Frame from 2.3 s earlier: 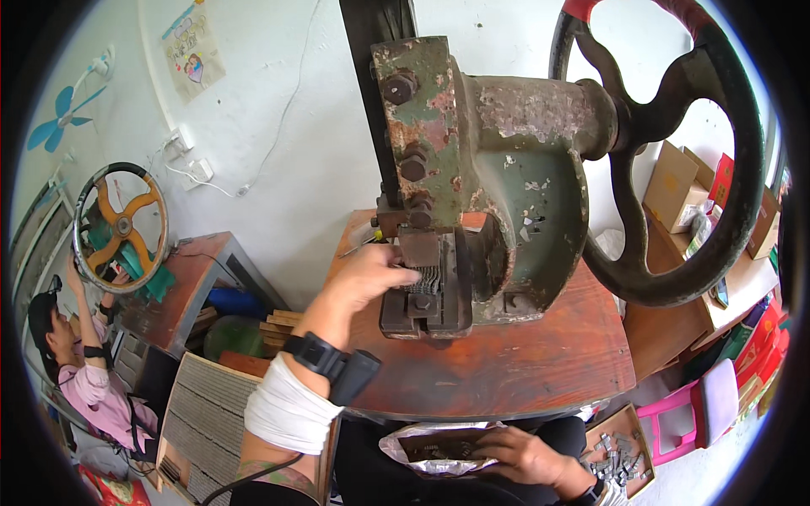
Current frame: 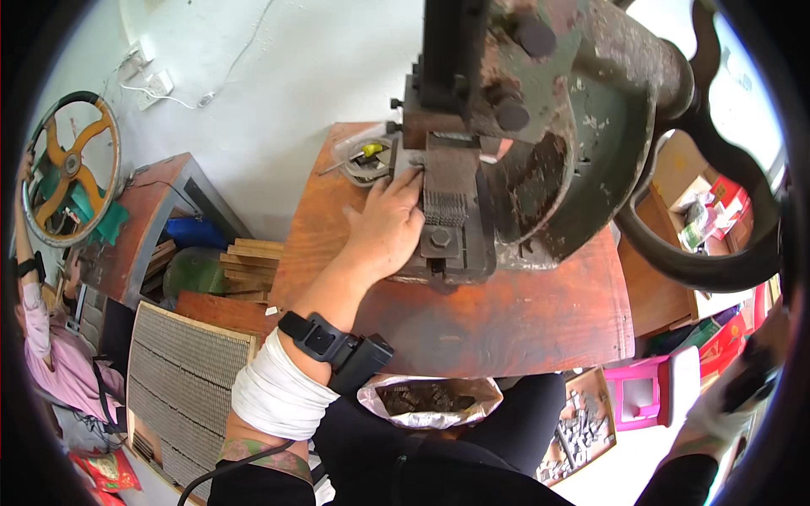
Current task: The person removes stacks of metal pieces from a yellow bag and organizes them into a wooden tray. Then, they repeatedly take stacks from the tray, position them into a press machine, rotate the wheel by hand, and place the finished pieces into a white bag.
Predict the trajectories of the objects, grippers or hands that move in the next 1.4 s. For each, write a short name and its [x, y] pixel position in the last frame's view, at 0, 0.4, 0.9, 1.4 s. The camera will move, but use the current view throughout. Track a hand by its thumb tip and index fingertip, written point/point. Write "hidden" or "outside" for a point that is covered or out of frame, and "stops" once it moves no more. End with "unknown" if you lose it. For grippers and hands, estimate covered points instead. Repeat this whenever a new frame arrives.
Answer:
stack of metal pieces: [444, 206] [443, 217] [433, 199] [328, 252]
left hand: [414, 211]/[419, 177] [415, 208]/[431, 174] [455, 214]/[422, 192] [337, 262]/[332, 250]

